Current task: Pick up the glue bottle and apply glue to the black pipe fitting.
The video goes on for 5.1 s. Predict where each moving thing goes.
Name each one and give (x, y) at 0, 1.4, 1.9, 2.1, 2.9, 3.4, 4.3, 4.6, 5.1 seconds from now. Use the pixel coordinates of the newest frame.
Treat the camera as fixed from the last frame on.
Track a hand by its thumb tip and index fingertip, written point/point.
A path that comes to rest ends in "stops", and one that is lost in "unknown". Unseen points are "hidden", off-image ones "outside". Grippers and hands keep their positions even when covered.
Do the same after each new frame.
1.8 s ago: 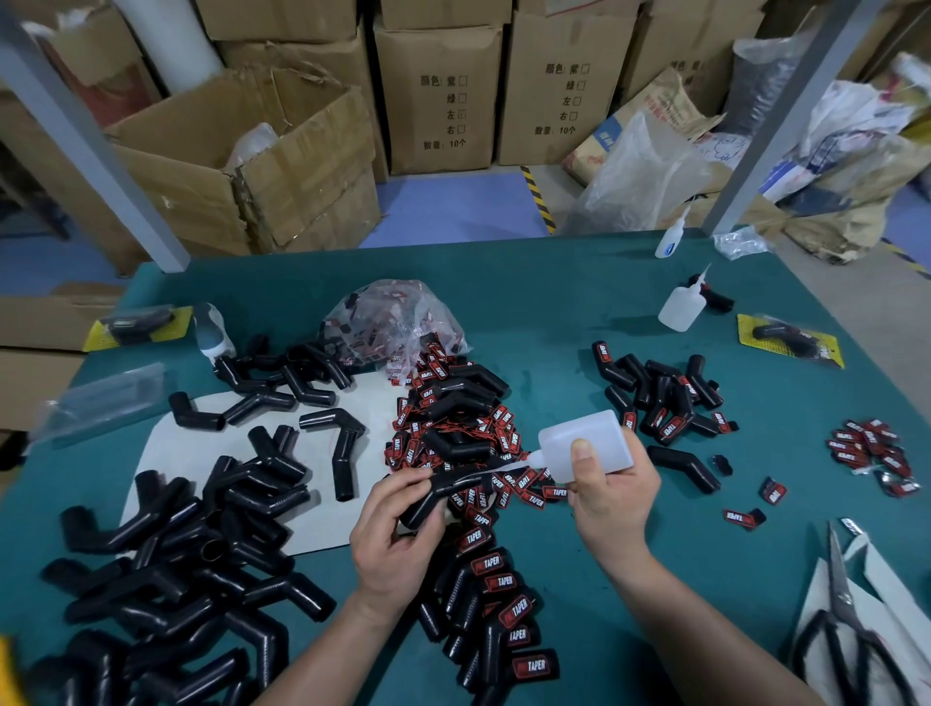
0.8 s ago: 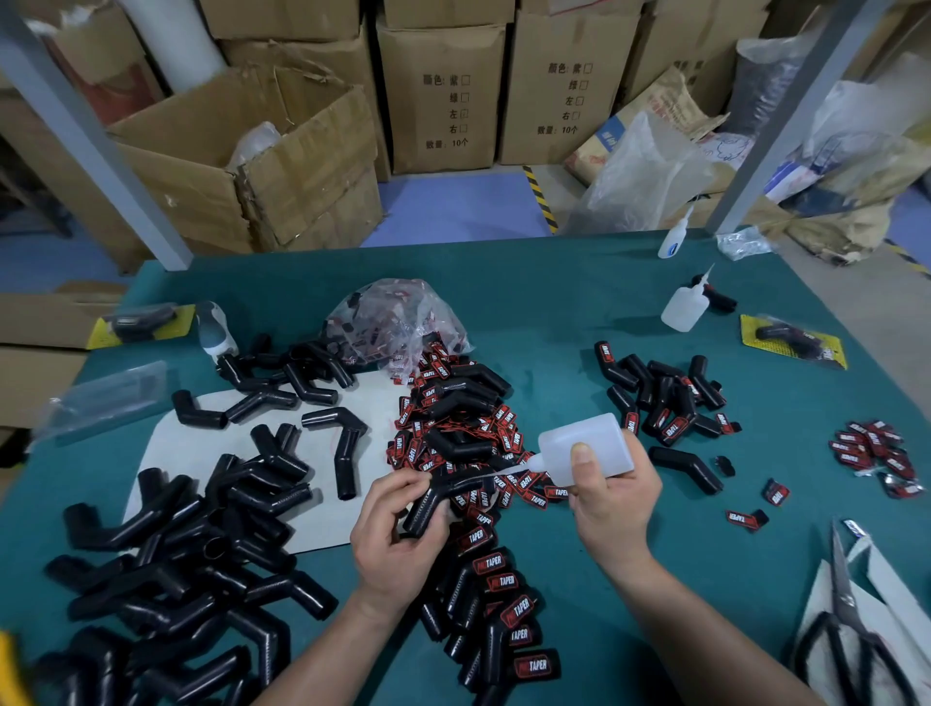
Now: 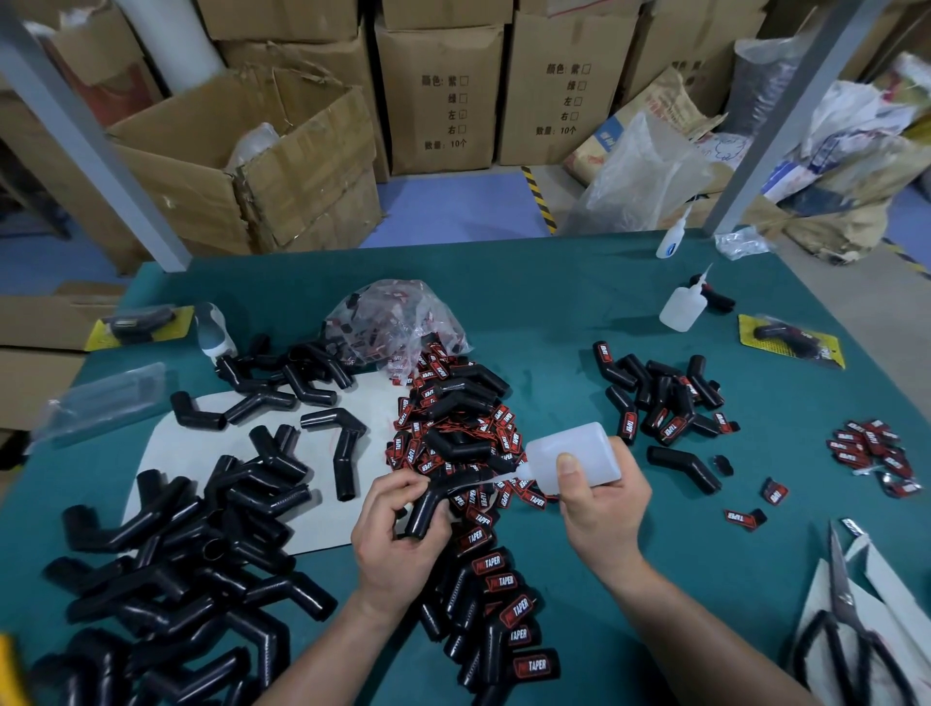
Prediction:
white plastic glue bottle: (569, 459) (580, 452) (576, 456) (582, 451) (585, 449) (582, 451) (584, 449) (585, 450) (577, 456)
right hand: (564, 454)/(578, 464) (578, 446)/(589, 456) (573, 450)/(585, 459) (578, 446)/(587, 456) (581, 444)/(586, 441) (578, 447)/(589, 458) (580, 443)/(592, 454) (581, 445)/(592, 456) (573, 450)/(582, 457)

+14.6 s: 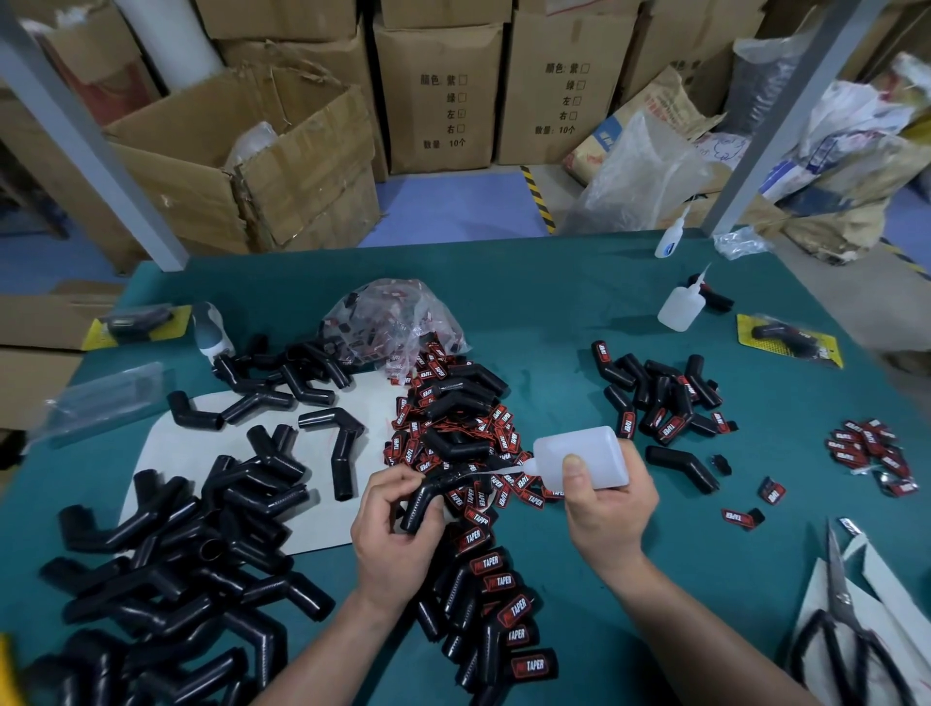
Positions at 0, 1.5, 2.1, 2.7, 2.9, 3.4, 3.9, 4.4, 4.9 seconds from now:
white plastic glue bottle: (577, 460) (583, 459) (574, 465) (569, 467) (568, 468) (570, 467) (574, 465) (587, 459) (556, 422)
black angled pipe fitting: (432, 485) (434, 483) (436, 484) (443, 489) (440, 488) (443, 489) (440, 487) (434, 481) (418, 466)
left hand: (435, 497)/(417, 481) (434, 492)/(421, 469) (437, 493)/(424, 473) (446, 497)/(434, 477) (443, 495)/(431, 477) (445, 498)/(433, 476) (445, 494)/(433, 475) (438, 490)/(424, 469) (428, 475)/(414, 447)
right hand: (572, 457)/(590, 466) (576, 455)/(593, 459) (566, 460)/(585, 460) (564, 464)/(584, 464) (559, 466)/(577, 465) (563, 464)/(585, 461) (564, 460)/(586, 462) (583, 451)/(592, 457) (543, 432)/(551, 421)

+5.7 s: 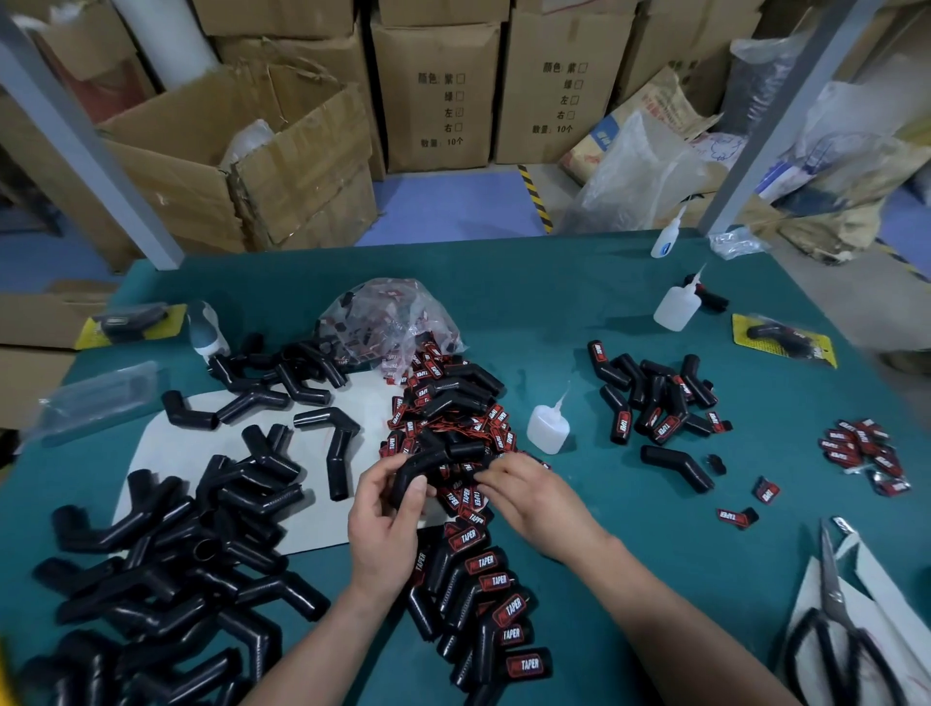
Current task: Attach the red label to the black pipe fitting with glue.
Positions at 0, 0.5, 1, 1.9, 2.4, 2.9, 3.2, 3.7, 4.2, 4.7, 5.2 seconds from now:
black angled pipe fitting: (415, 466) (419, 469) (424, 468) (427, 475) (424, 474) (427, 474) (430, 467) (437, 468) stops
red and black logo label: hidden hidden (483, 486) (494, 459) (485, 427) (464, 448) (467, 442) (473, 457) (462, 466) (456, 473) (456, 472)
left hand: (419, 478)/(403, 455) (428, 481)/(417, 456) (426, 478)/(418, 450) (433, 480)/(421, 454) (425, 482)/(408, 451) (435, 487)/(414, 452) (442, 478)/(423, 447) (445, 480)/(432, 447) stops
right hand: (483, 490)/(477, 474) (476, 500)/(479, 484) (482, 486)/(485, 479) (502, 463)/(486, 449) (497, 431)/(492, 417) (476, 448)/(472, 443) (477, 440)/(472, 437) (479, 445)/(476, 452) (467, 456)/(468, 460) (461, 462)/(462, 464) (460, 460)/(462, 463)

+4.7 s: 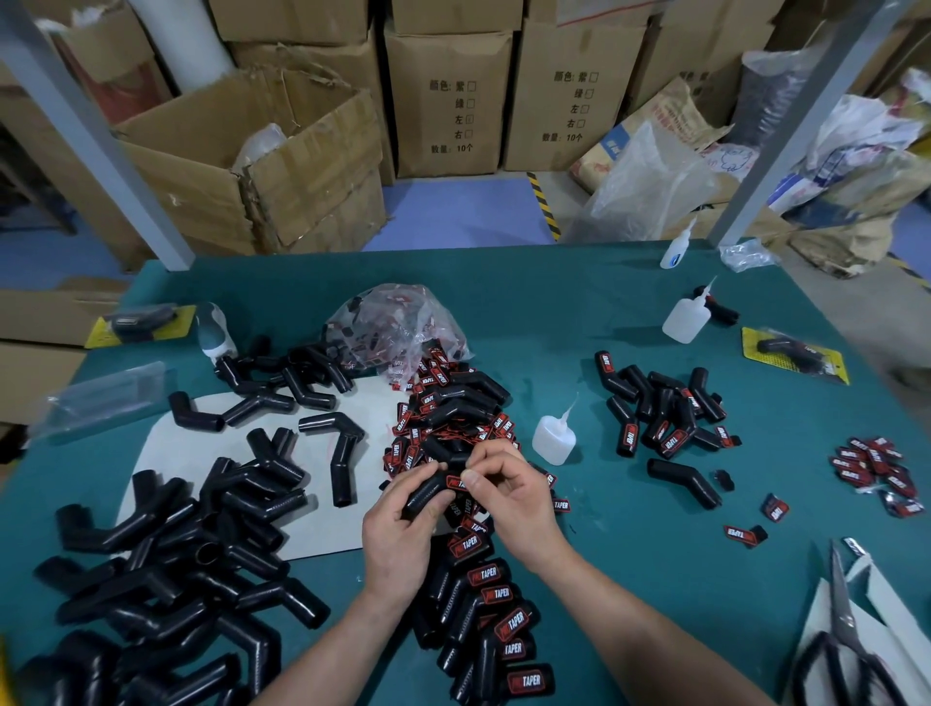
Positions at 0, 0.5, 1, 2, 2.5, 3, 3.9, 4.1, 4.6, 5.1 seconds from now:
left hand: (449, 492)/(440, 463) (451, 495)/(437, 461) (448, 491)/(441, 463) (434, 484)/(425, 465) (439, 486)/(427, 464) (432, 481)/(425, 457) (439, 492)/(433, 468) (443, 496)/(435, 470) (441, 491)/(430, 464) (447, 496)/(438, 470)
right hand: (465, 472)/(466, 474) (465, 470)/(466, 473) (463, 471)/(465, 473) (453, 482)/(453, 481) (450, 486)/(454, 493) (466, 474)/(462, 486) (454, 483)/(461, 504) (457, 481)/(463, 500) (459, 482)/(451, 489) (472, 476)/(489, 516)

